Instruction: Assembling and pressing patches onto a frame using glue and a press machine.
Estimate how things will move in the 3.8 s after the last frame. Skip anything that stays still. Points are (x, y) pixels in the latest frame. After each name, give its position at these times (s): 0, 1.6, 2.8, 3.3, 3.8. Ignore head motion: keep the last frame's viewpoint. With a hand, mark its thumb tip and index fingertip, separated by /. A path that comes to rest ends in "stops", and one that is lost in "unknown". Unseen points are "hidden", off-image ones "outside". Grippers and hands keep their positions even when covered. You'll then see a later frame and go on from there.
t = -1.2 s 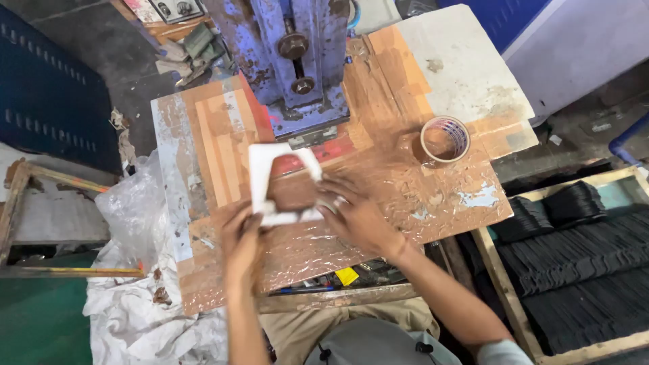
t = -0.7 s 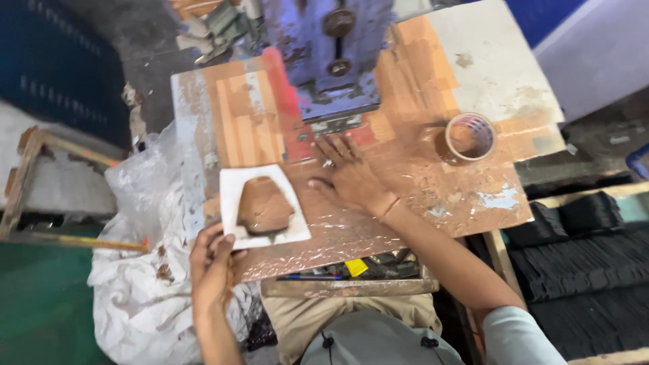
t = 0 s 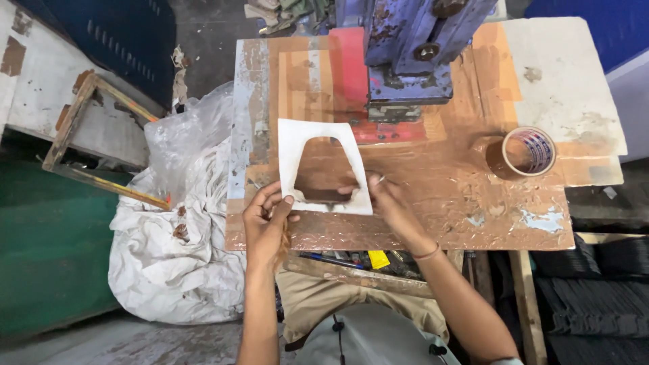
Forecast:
white trapezoid cut-out frame: (323, 167) (383, 178) (477, 206) outside (503, 220)
left hand: (290, 200)/(286, 182) (330, 204)/(330, 196) unknown
right hand: (372, 176)/(348, 176) (397, 209)/(391, 203) (433, 225)/(432, 216) (544, 279)/(552, 262) (494, 250)/(498, 236)

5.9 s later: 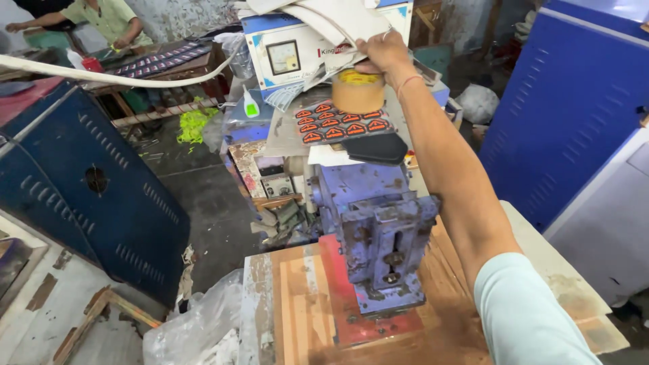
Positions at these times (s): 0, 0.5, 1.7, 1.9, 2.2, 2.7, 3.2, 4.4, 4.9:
white trapezoid cut-out frame: (345, 24) (368, 21) (368, 21) (368, 21) (368, 21) hidden hidden hidden hidden
white polygonal cut-out frame: (331, 155) (331, 155) (351, 131) (347, 120) (266, 122) (267, 339) outside outside outside
stack of orange patch sheets with black fabric piece: (349, 129) (349, 129) (339, 102) (339, 93) (346, 96) hidden hidden hidden hidden
right hand: (357, 36)/(364, 42) (375, 133)/(383, 73) (370, 105)/(360, 88) (368, 92)/(361, 77) (367, 99)/(359, 82) (418, 177)/(420, 154) outside outside outside

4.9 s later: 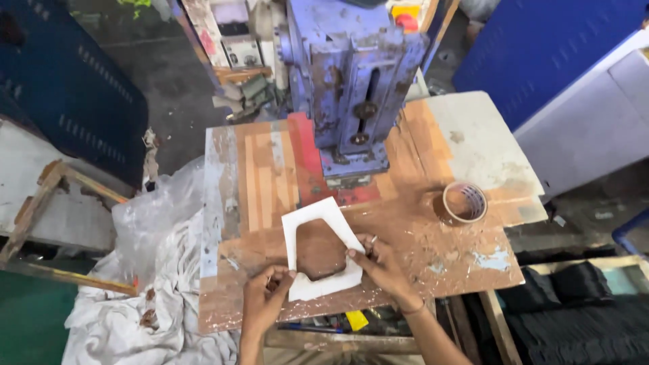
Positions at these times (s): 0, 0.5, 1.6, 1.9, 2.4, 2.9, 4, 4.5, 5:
white polygonal cut-out frame: (320, 249) (330, 252) (331, 242) (328, 233) (334, 237) (337, 242) (341, 228) stops
small white glue bottle with green label: outside outside outside outside outside outside outside outside (220, 43)
left hand: (291, 273)/(290, 272) (302, 276)/(297, 277) (275, 260)/(264, 245) (310, 265)/(302, 246) (330, 275)/(339, 247) (314, 258)/(302, 230) (192, 8)/outside outside (221, 54)/(214, 40)
right hand: (349, 253)/(347, 245) (356, 250)/(356, 230) (367, 258)/(370, 239) (320, 300)/(315, 263) (354, 282)/(356, 269) (550, 204)/(571, 202) unknown

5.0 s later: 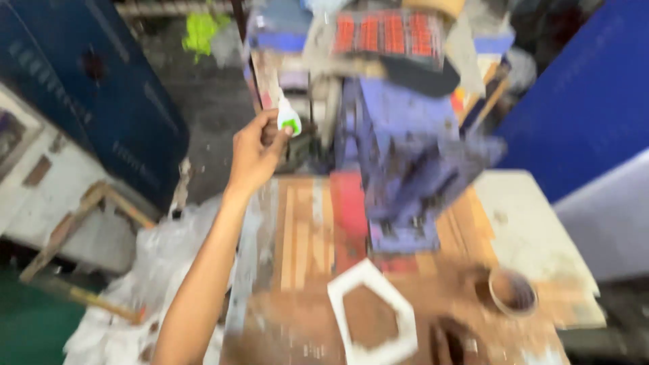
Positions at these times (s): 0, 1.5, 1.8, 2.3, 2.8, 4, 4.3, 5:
white polygonal cut-out frame: (371, 315) (331, 315) (330, 313) stops
small white glue bottle with green label: (288, 118) outside outside outside outside (433, 350) (432, 354) (426, 356)
left hand: (289, 131)/(285, 117) outside/(331, 353) outside/(331, 353) (339, 364)/(331, 353) (338, 364)/(331, 353) (321, 362)/(322, 347) outside/(326, 353) (326, 360)/(337, 343)
right hand: (436, 354)/(441, 342) outside outside/(384, 364) outside outside (441, 364)/(433, 341) outside/(432, 345) outside/(427, 347)

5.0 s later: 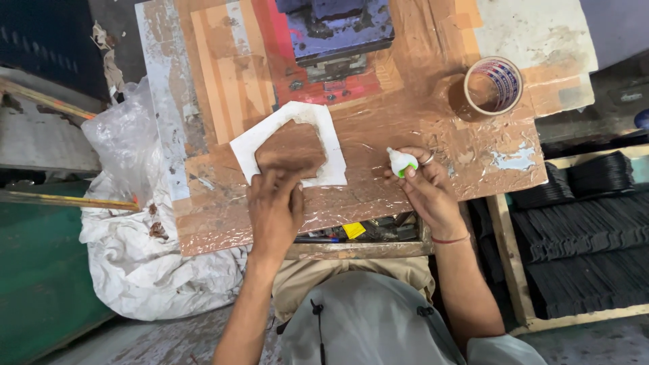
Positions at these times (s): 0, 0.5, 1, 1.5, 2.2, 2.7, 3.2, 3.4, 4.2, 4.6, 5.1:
white polygonal cut-out frame: (290, 147) (288, 147) (291, 148) (281, 169) (275, 174) (284, 175) (297, 176) (295, 176) (301, 172) (302, 170) (297, 178)
small white glue bottle with green label: (402, 162) (400, 165) (403, 166) (404, 157) (406, 148) (402, 153) (403, 158) (397, 159) (331, 181) stops
left hand: (297, 190)/(304, 173) (296, 194)/(307, 169) (300, 192)/(309, 181) (290, 210)/(308, 187) (305, 219)/(309, 197) (303, 216)/(303, 209) (304, 218)/(299, 212) (313, 223)/(301, 215) (319, 213)/(304, 207) (320, 212)/(305, 204) (310, 224)/(304, 213)
right hand: (409, 171)/(400, 153) (407, 172)/(398, 154) (410, 174)/(402, 155) (412, 165)/(402, 148) (415, 153)/(406, 142) (411, 160)/(402, 144) (410, 164)/(401, 148) (406, 165)/(396, 148) (340, 186)/(329, 172) stops

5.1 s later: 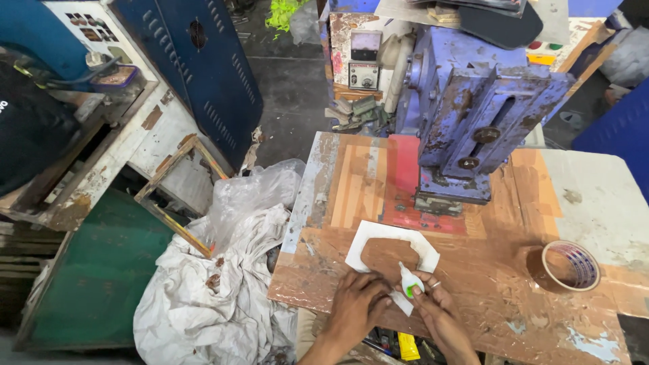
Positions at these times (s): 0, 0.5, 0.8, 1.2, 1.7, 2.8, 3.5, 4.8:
white polygonal cut-out frame: (391, 263) (387, 266) (388, 269) (388, 268) (382, 274) (483, 336) (377, 265) (366, 275)
small white glue bottle with green label: (411, 283) (410, 284) (412, 285) (472, 270) (478, 278) stops
left hand: (388, 303)/(386, 292) (380, 338)/(386, 302) (376, 341)/(386, 303) (379, 335)/(385, 303) (375, 321)/(376, 301) (270, 280)/(267, 265) (327, 291)/(320, 281) (348, 292)/(351, 284)
right hand: (415, 289)/(407, 275) (415, 290)/(409, 277) (418, 292)/(411, 278) (466, 280)/(471, 256) (470, 284)/(490, 267) (420, 323)/(423, 311) (357, 311)/(359, 298) (367, 305)/(360, 278)

